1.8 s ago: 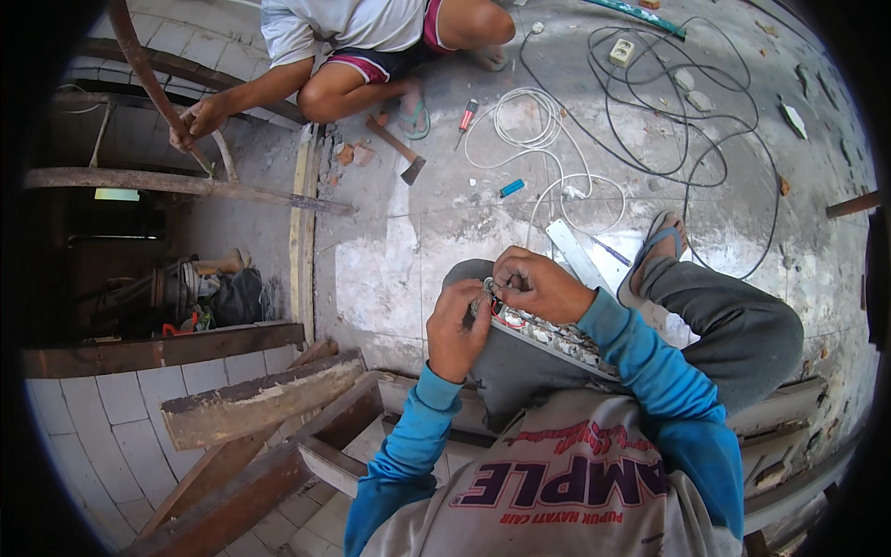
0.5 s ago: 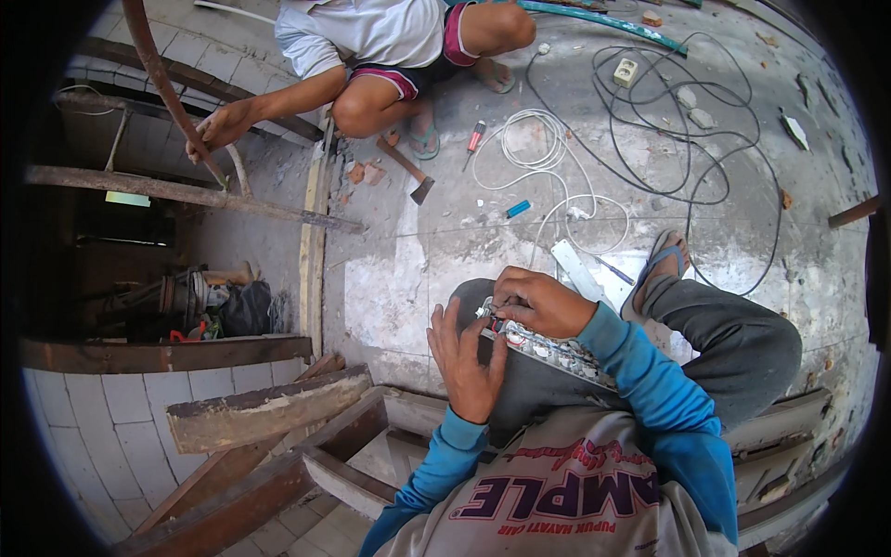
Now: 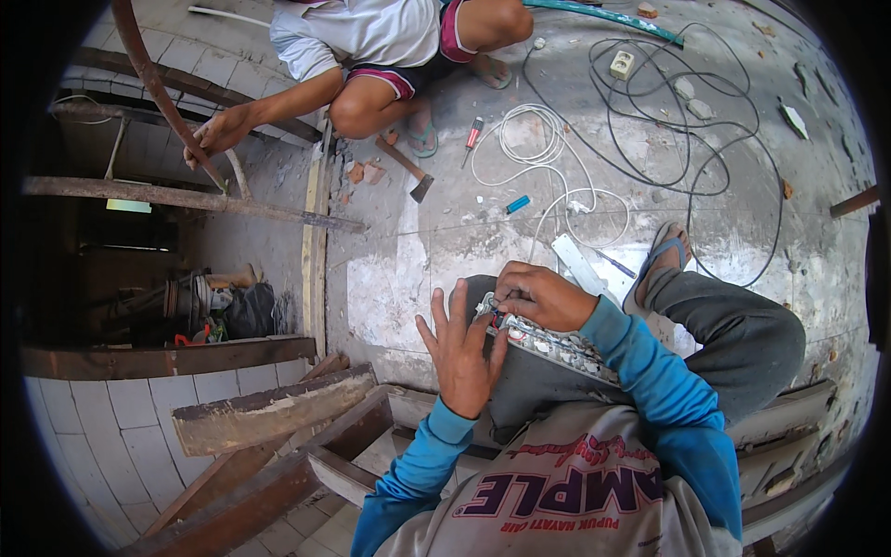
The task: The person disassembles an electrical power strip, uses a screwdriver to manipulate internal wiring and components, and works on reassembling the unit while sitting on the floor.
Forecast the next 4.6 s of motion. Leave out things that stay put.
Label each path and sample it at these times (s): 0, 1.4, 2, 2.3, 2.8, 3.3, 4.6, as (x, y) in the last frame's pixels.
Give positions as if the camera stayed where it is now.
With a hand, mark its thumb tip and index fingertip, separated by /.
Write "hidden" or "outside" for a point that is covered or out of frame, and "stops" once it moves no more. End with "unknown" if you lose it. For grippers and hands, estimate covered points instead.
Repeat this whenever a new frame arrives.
opened white power strip: (550, 344) (541, 314) (540, 325) (537, 321) (533, 311) (530, 313) (517, 318)
left hand: (500, 334)/(489, 317) (480, 317)/(474, 304) (470, 318)/(460, 305) (461, 314)/(454, 308) (460, 313)/(459, 308) (461, 308)/(460, 304) (468, 304)/(468, 297)
right hand: (502, 310)/(503, 299) (495, 314)/(506, 285) (494, 331)/(494, 297) (490, 332)/(487, 297) (492, 330)/(486, 289) (489, 327)/(472, 303) (478, 306)/(481, 297)

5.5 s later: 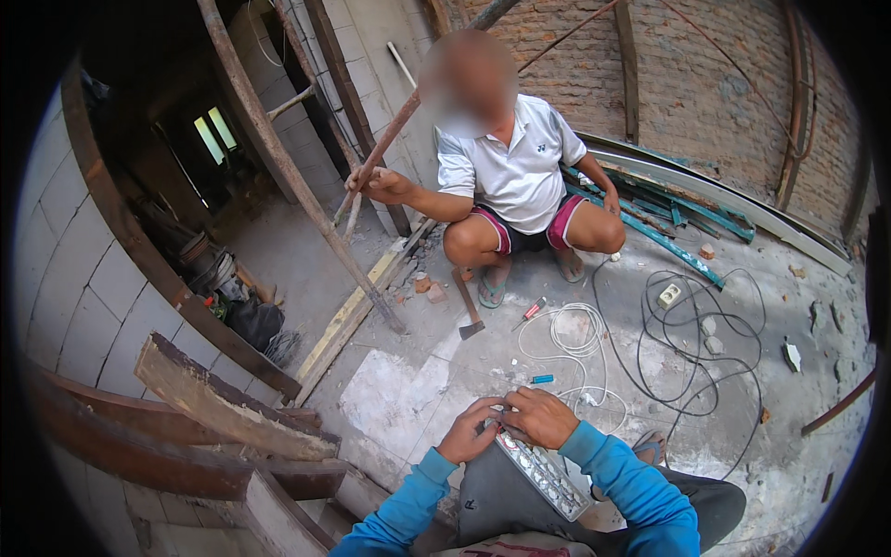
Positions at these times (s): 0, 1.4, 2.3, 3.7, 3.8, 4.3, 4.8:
opened white power strip: (536, 466) (531, 457) (541, 443) (542, 454) (543, 453) (540, 447) (537, 445)
left hand: (495, 425)/(503, 414) (525, 440)/(504, 415) (547, 416)/(539, 386) (555, 421)/(553, 396) (555, 420)/(553, 396) (551, 418)/(548, 390) (553, 423)/(548, 389)
right hand: (511, 427)/(505, 417) (517, 416)/(515, 406) (557, 399)/(553, 382) (563, 401)/(569, 388) (563, 400)/(567, 386) (561, 402)/(560, 377) (568, 400)/(567, 385)

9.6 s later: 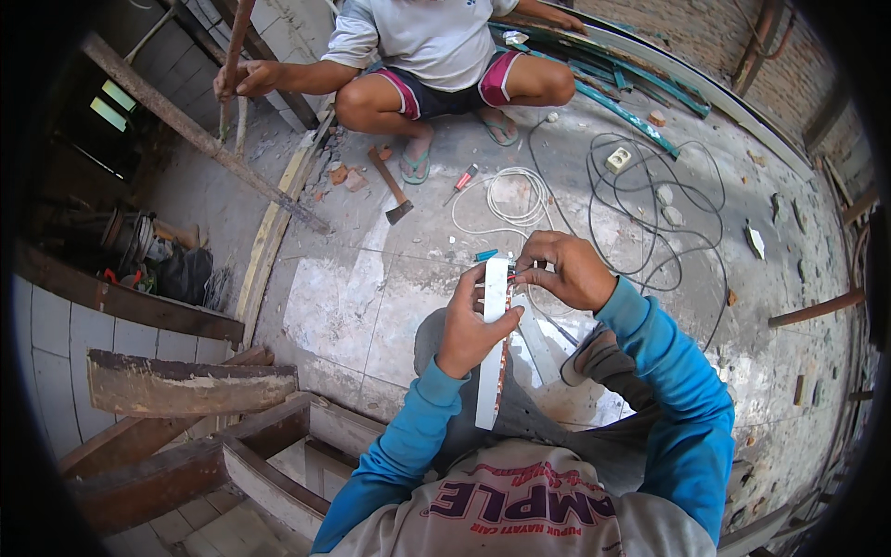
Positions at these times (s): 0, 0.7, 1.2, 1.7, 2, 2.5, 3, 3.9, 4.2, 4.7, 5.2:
opened white power strip: (494, 343) (503, 345) (489, 353) (480, 364) (467, 366) (475, 359) (489, 341) (474, 322) (478, 306) (485, 313) (508, 346)
left hand: (519, 311)/(493, 265) (517, 303)/(498, 266) (498, 303)/(498, 275) (500, 309)/(503, 281) (490, 308)/(508, 293) (494, 303)/(506, 284) (510, 309)/(479, 264) (499, 318)/(452, 260) (492, 309)/(453, 255) (506, 301)/(454, 242) (531, 302)/(502, 251)
right hand: (523, 282)/(526, 267) (524, 277)/(522, 262) (518, 286)/(517, 266) (525, 280)/(518, 261) (531, 289)/(519, 275) (525, 275)/(527, 265) (514, 273)/(517, 261) (507, 296)/(496, 276) (519, 289)/(519, 269) (509, 269)/(516, 248) (534, 269)/(534, 240)

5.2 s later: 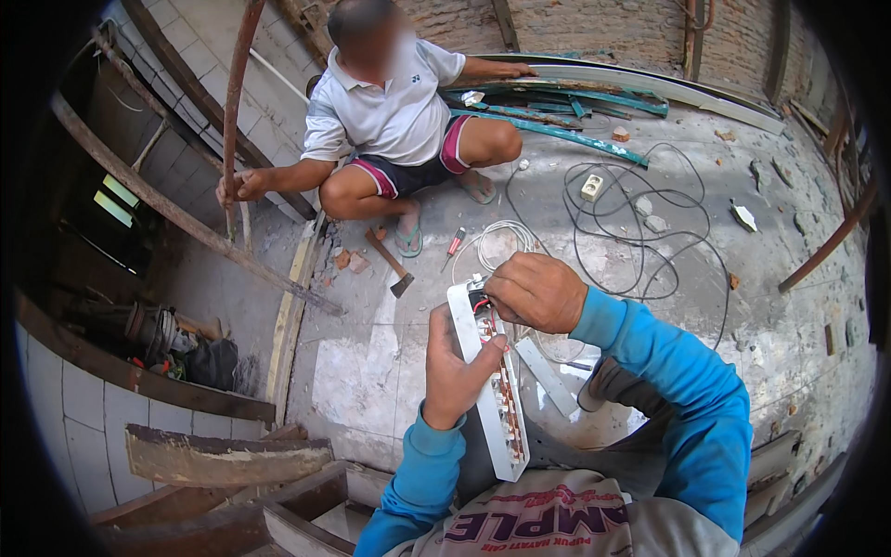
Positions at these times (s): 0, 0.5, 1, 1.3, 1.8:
opened white power strip: (490, 379) (490, 387) (480, 396) (489, 388) (495, 391)
left hand: (502, 338)/(471, 301) (480, 325)/(474, 301) (482, 328)/(494, 312) (495, 332)/(490, 306) (496, 334)/(488, 308)
right hand: (500, 310)/(490, 286) (487, 300)/(487, 283) (507, 308)/(503, 295) (506, 306)/(508, 291) (503, 312)/(505, 299)

